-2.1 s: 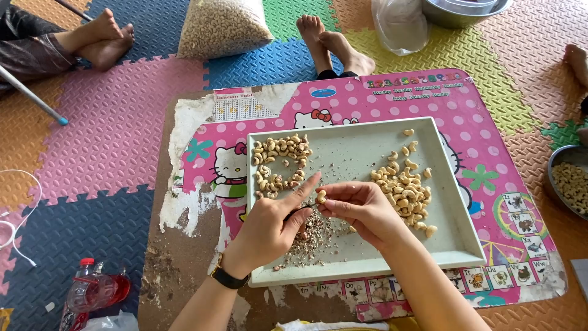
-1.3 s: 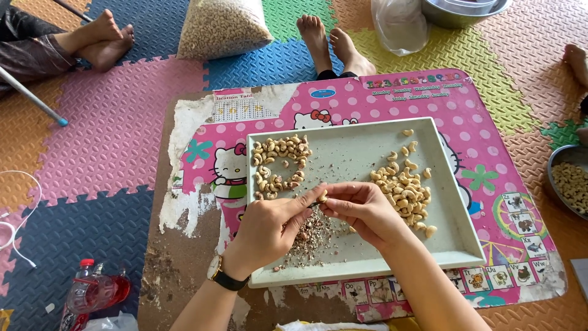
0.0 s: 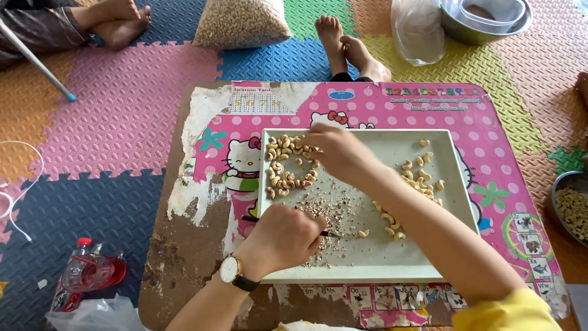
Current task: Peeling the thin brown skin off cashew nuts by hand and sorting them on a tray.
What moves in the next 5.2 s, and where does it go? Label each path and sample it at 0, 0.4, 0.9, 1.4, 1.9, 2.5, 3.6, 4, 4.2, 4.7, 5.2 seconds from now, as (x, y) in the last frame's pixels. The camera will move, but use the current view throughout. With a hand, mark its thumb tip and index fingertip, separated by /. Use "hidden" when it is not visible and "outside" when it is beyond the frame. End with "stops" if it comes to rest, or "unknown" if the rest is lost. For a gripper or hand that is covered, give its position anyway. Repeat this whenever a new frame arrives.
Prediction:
small dark peeling knife: (325, 234) (325, 233) (329, 219) (333, 204) hidden hidden (332, 198) stops
cashew nut: hidden (279, 142) (325, 172) (342, 195) stops
left hand: (319, 229)/(306, 234) (323, 236)/(317, 233) (304, 193)/(314, 167) (327, 211)/(346, 183) (326, 213)/(349, 182) (317, 203)/(341, 182) (323, 206)/(344, 178) (326, 198)/(343, 184) (330, 199)/(346, 179) (328, 200)/(341, 181) (333, 203)/(349, 181)
right hand: (311, 156)/(300, 146) (291, 147)/(284, 142) (337, 174)/(325, 166) (351, 195)/(340, 188) (351, 196)/(344, 189) (349, 194)/(338, 189) (346, 198)/(336, 186) (345, 201)/(340, 186) stops

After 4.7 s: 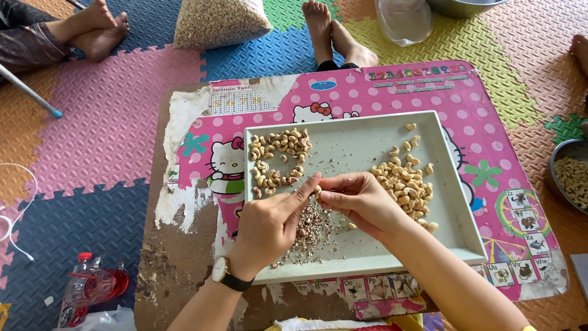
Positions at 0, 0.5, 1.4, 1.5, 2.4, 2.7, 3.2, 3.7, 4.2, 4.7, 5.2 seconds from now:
left hand: (305, 199)/(317, 178) (309, 202)/(324, 178) (304, 203)/(314, 197) (303, 202)/(318, 192) (307, 200)/(319, 172) (309, 200)/(323, 173) (310, 201)/(324, 174) (310, 199)/(324, 172) (304, 194)/(314, 168) (310, 197)/(315, 206) (312, 198)/(308, 234)

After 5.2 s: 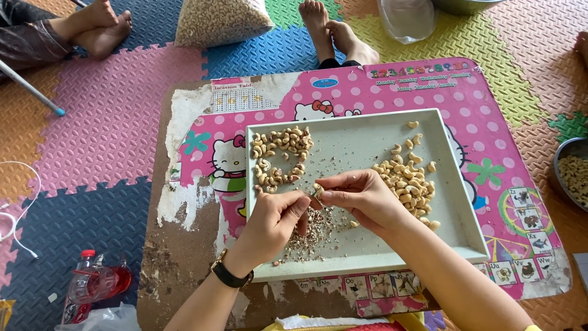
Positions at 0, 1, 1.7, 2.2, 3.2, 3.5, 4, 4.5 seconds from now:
cashew nut: (318, 189) (317, 193) (319, 196) (320, 193) (321, 183) (335, 173) (322, 179) (326, 193)
left hand: (312, 196)/(308, 232) (307, 199)/(305, 225) (310, 202)/(317, 228) (313, 202)/(311, 222) (304, 192)/(304, 189) (302, 196)/(301, 195) (292, 194)/(308, 172) (307, 203)/(323, 177)
right hand: (324, 198)/(322, 182) (326, 199)/(320, 184) (330, 199)/(324, 187) (331, 197)/(323, 185) (326, 189)/(319, 174) (338, 168)/(333, 170) (327, 186)/(320, 178) (335, 197)/(328, 190)

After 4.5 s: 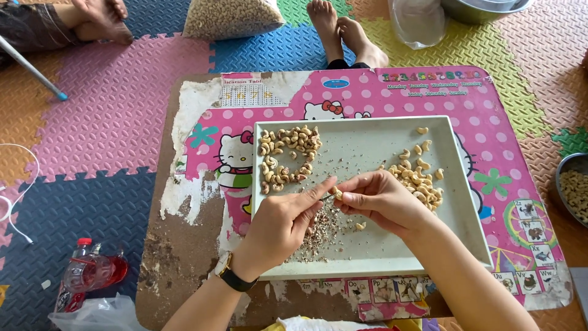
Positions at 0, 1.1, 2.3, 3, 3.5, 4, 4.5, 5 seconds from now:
small dark peeling knife: (324, 198) (324, 202) (313, 206) (313, 206) (314, 202) (315, 198) (238, 230) (318, 195)
cashew nut: hidden hidden hidden (313, 144) (309, 157) (326, 191) stops
left hand: (321, 203)/(339, 177) (317, 210)/(331, 171) (309, 210)/(309, 199) (310, 209)/(304, 208) (300, 195)/(300, 184) (311, 202)/(318, 169) (308, 201)/(323, 170) (306, 201)/(323, 171)
right hand: (346, 197)/(338, 191) (348, 202)/(341, 193) (415, 180)/(414, 174) (313, 149)/(313, 148) (316, 161)/(308, 150) (341, 194)/(326, 186) stops

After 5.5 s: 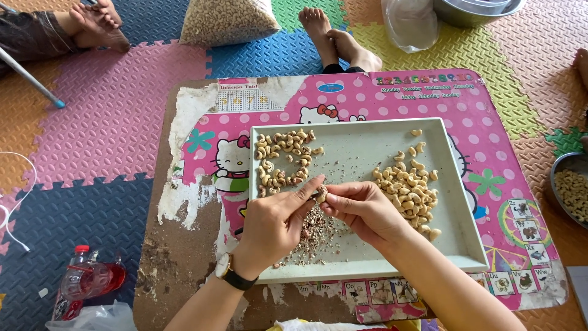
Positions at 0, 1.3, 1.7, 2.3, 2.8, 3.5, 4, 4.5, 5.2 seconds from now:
small dark peeling knife: (314, 196) (234, 227) (263, 218) (313, 201) stops

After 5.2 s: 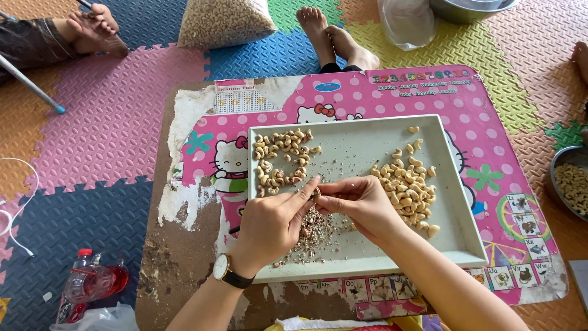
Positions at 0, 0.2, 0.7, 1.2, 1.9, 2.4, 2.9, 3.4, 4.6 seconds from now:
small dark peeling knife: (311, 198) (234, 229) (234, 230) (311, 197) (232, 229) (231, 227) (231, 228) (231, 229) (310, 201)

